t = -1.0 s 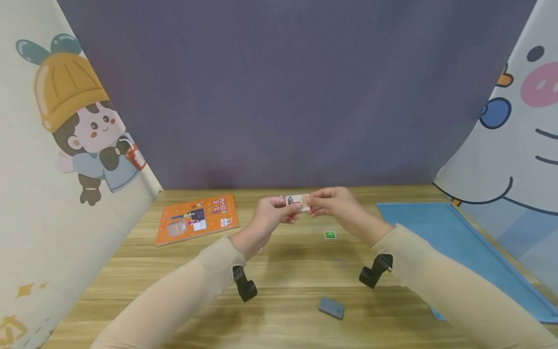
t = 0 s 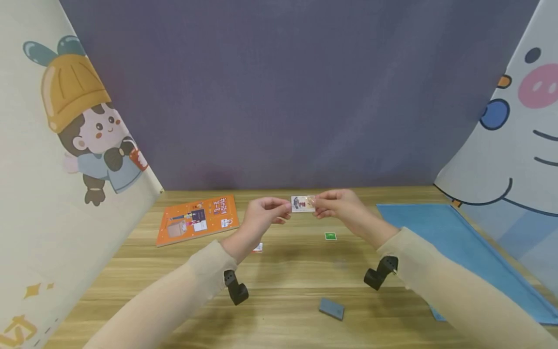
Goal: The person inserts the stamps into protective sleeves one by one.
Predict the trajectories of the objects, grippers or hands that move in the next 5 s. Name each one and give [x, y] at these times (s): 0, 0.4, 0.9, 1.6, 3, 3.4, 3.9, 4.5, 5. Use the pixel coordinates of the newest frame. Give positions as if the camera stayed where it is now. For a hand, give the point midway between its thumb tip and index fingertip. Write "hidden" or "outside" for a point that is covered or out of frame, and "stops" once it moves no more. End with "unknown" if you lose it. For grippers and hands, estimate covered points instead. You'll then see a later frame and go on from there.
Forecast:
white picture stamp in a clear sleeve: [303, 204] [301, 203] [303, 203] [301, 204] [297, 220] [296, 229] [295, 242] stops
left hand: [293, 205] [293, 205] [294, 206] [293, 207] [291, 221] [289, 232] [288, 246] stops
right hand: [315, 203] [313, 202] [314, 201] [313, 202] [308, 218] [308, 230] [307, 243] stops

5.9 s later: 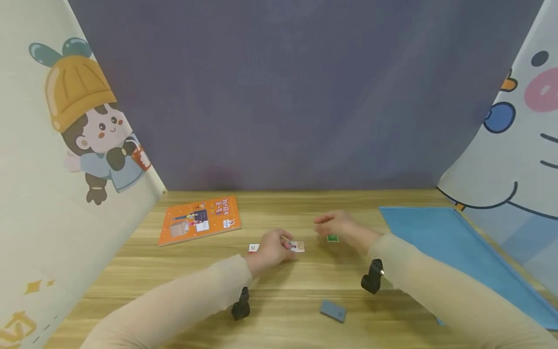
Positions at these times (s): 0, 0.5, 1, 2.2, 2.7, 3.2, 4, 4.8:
small green stamp: [332, 238] [332, 238] [332, 237] [333, 235] [333, 219] [329, 201] [317, 183] [310, 184]
small clear plastic sleeve: [343, 266] [343, 266] [343, 266] [346, 260] [339, 229] [325, 207] [301, 185] [298, 187]
left hand: [298, 250] [328, 261] [343, 267] [348, 268] [342, 240] [325, 208] [304, 190] [302, 189]
right hand: [317, 226] [333, 233] [333, 238] [334, 235] [335, 218] [332, 200] [320, 184] [314, 186]

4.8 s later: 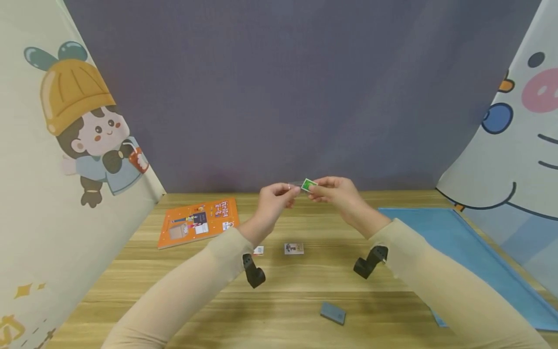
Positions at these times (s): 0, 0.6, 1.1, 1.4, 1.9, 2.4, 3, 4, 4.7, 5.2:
small green stamp: [309, 185] [308, 191] [308, 191] [306, 189] [306, 188] [302, 189] [304, 190] [304, 190] [304, 194] [307, 199]
small clear plastic sleeve: [297, 188] [300, 191] [302, 191] [303, 189] [304, 189] [302, 189] [304, 190] [304, 190] [304, 194] [307, 199]
left hand: [301, 190] [303, 190] [304, 192] [304, 191] [305, 190] [305, 192] [304, 191] [300, 192] [301, 196] [306, 200]

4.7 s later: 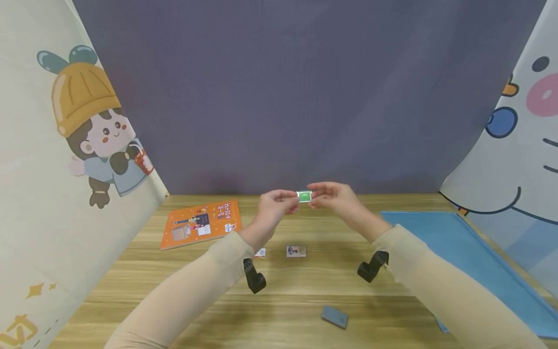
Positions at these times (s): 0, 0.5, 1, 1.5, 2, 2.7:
small green stamp: [304, 196] [307, 201] [318, 208] [327, 219] [334, 237] [337, 250]
small clear plastic sleeve: [304, 196] [307, 201] [318, 208] [327, 219] [334, 237] [337, 250]
left hand: [301, 199] [306, 202] [317, 209] [326, 222] [334, 242] [337, 252]
right hand: [313, 194] [316, 200] [326, 208] [336, 220] [343, 237] [347, 250]

